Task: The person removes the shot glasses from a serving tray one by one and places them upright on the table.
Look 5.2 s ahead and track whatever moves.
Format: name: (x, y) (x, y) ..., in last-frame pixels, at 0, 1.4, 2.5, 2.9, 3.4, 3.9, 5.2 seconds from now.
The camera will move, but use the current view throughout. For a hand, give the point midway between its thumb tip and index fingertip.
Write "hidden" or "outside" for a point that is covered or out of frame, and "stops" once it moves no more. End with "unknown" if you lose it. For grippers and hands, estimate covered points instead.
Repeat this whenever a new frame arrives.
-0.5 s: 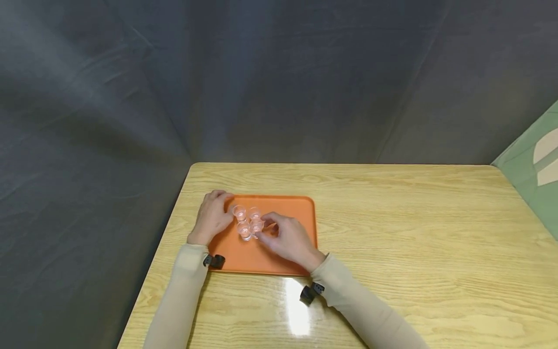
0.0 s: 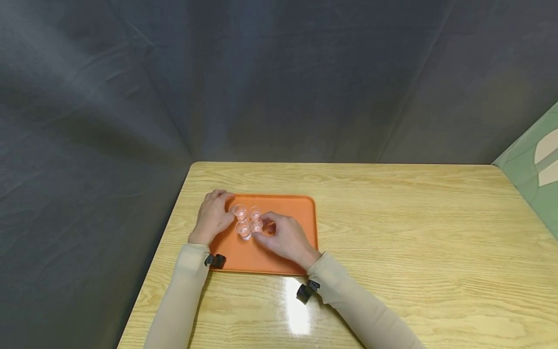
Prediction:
clear shot glass: (257, 228) (275, 225) (309, 221) (326, 217) (352, 215) (371, 213) (402, 211)
right hand: (262, 228) (281, 224) (315, 216) (333, 213) (361, 211) (380, 209) (413, 209)

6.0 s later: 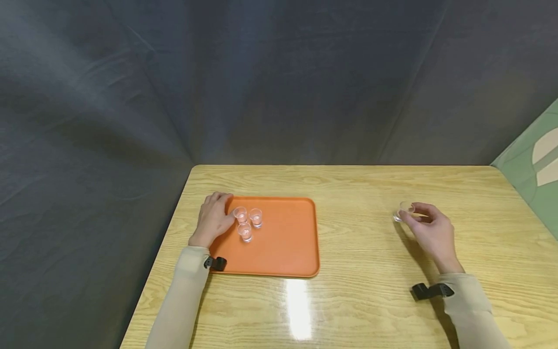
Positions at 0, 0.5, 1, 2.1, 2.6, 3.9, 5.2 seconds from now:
right hand: (413, 209) (411, 199) (372, 201) (308, 212) (288, 214) (262, 213) (261, 215)

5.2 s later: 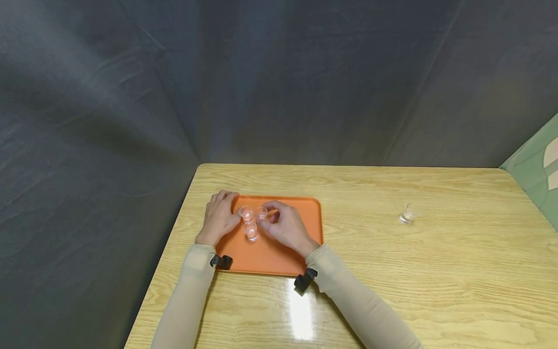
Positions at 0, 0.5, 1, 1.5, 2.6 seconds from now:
clear shot glass: (262, 215) (268, 216) (274, 216) (287, 218) (326, 215)
right hand: (267, 214) (270, 215) (277, 215) (293, 214) (333, 210)

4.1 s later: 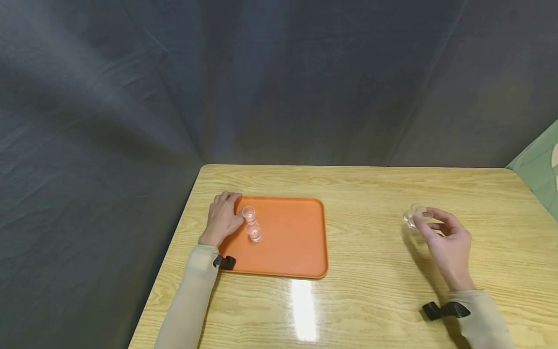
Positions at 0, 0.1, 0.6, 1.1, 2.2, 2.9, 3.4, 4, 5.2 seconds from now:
clear shot glass: (418, 218) (420, 219) (428, 219) (429, 222) hidden (428, 222) stops
right hand: (427, 214) (430, 214) (437, 215) (438, 218) (419, 213) (371, 218) (342, 218) (316, 222) (278, 229)

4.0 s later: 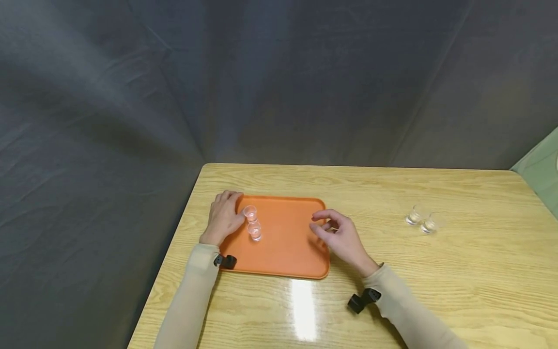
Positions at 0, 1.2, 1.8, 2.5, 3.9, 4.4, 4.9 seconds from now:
clear shot glass: (255, 233) (255, 233) (255, 233) (255, 230) (258, 227) (267, 224) (281, 216)
right hand: (317, 223) (280, 229) (267, 225) (259, 229) (263, 228) (272, 220) (287, 211)

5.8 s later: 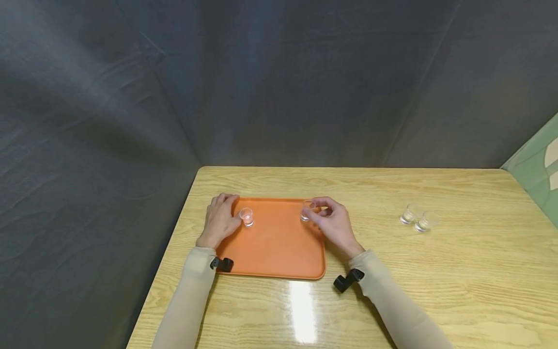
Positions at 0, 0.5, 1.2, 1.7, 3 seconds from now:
clear shot glass: (307, 212) (329, 206) (356, 202) (372, 200) (384, 200)
right hand: (313, 207) (336, 201) (364, 197) (381, 194) (394, 193)

